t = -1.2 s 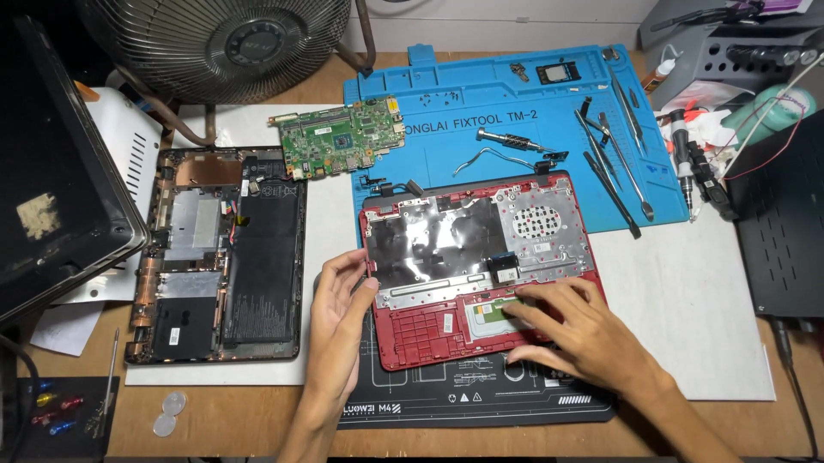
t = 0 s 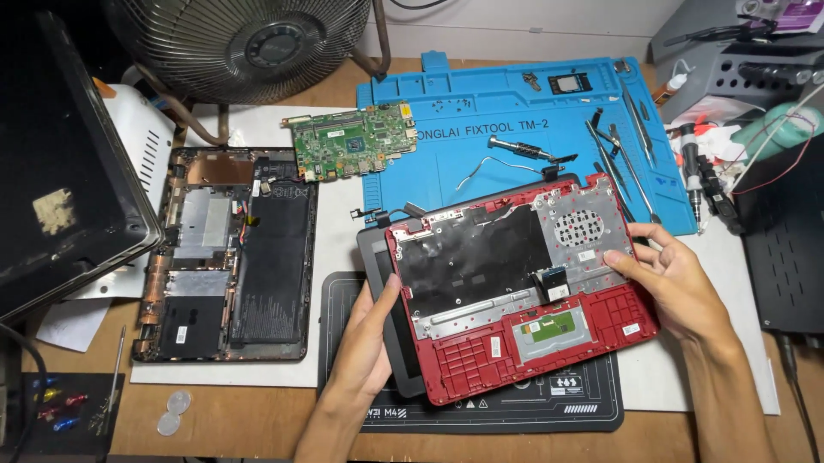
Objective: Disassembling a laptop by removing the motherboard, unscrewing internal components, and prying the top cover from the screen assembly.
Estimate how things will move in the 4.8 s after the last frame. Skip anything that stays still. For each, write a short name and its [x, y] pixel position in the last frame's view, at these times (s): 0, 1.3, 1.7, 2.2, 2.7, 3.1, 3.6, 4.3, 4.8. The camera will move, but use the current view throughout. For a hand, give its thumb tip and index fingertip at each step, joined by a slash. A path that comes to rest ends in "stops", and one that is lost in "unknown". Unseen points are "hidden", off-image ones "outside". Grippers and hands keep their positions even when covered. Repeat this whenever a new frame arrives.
red laptop top cover with keyboard backplate: [518, 286] [612, 227] [539, 257] [524, 269] [506, 259] stops
Acer laptop screen assembly: [390, 302] [335, 252] [387, 253] [415, 262] [391, 266] [302, 275] [236, 269] [224, 263] [234, 255]
left hand: [394, 278]/[402, 250] [246, 314]/[243, 284] [278, 307]/[296, 281] [308, 306]/[313, 278] [282, 326]/[297, 305] [250, 363]/[268, 380] [218, 364]/[231, 381] [208, 357]/[226, 384] [319, 284]/[334, 342]
right hand: [612, 257]/[621, 232] [728, 223]/[740, 213] [620, 225]/[623, 211] [591, 235]/[603, 208] [470, 201]/[470, 168] [325, 175]/[339, 151] [246, 169]/[261, 150] [252, 166]/[251, 146] [302, 193]/[294, 178]

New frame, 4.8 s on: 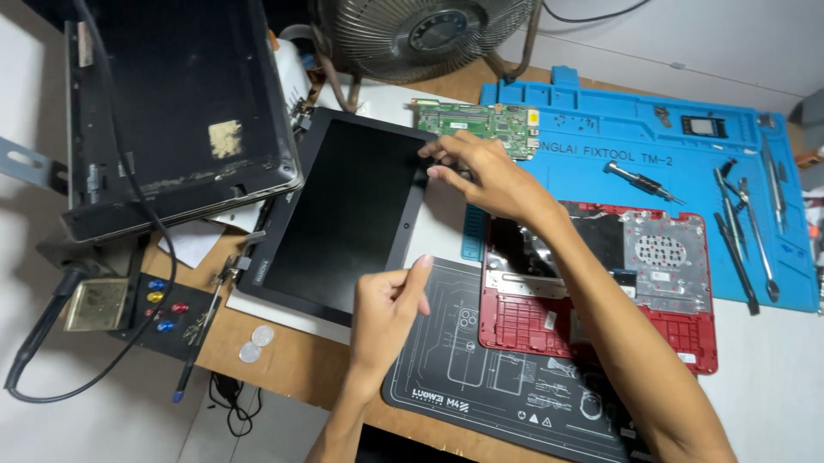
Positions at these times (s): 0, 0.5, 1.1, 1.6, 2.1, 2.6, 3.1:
red laptop top cover with keyboard backplate: [597, 286] [597, 286] [597, 286] [598, 287] [650, 261] [738, 183] [657, 154]
left hand: [431, 260]/[430, 317] [570, 181]/[558, 187] [579, 224]/[567, 197] [584, 222]/[562, 204] [649, 175]/[635, 160] [664, 91]/[624, 86] [572, 86]/[582, 82]
right hand: [428, 172]/[422, 156] [679, 173]/[674, 165] [689, 183]/[682, 184] [663, 185]/[668, 181] [684, 181]/[727, 219] outside outside/[757, 177]

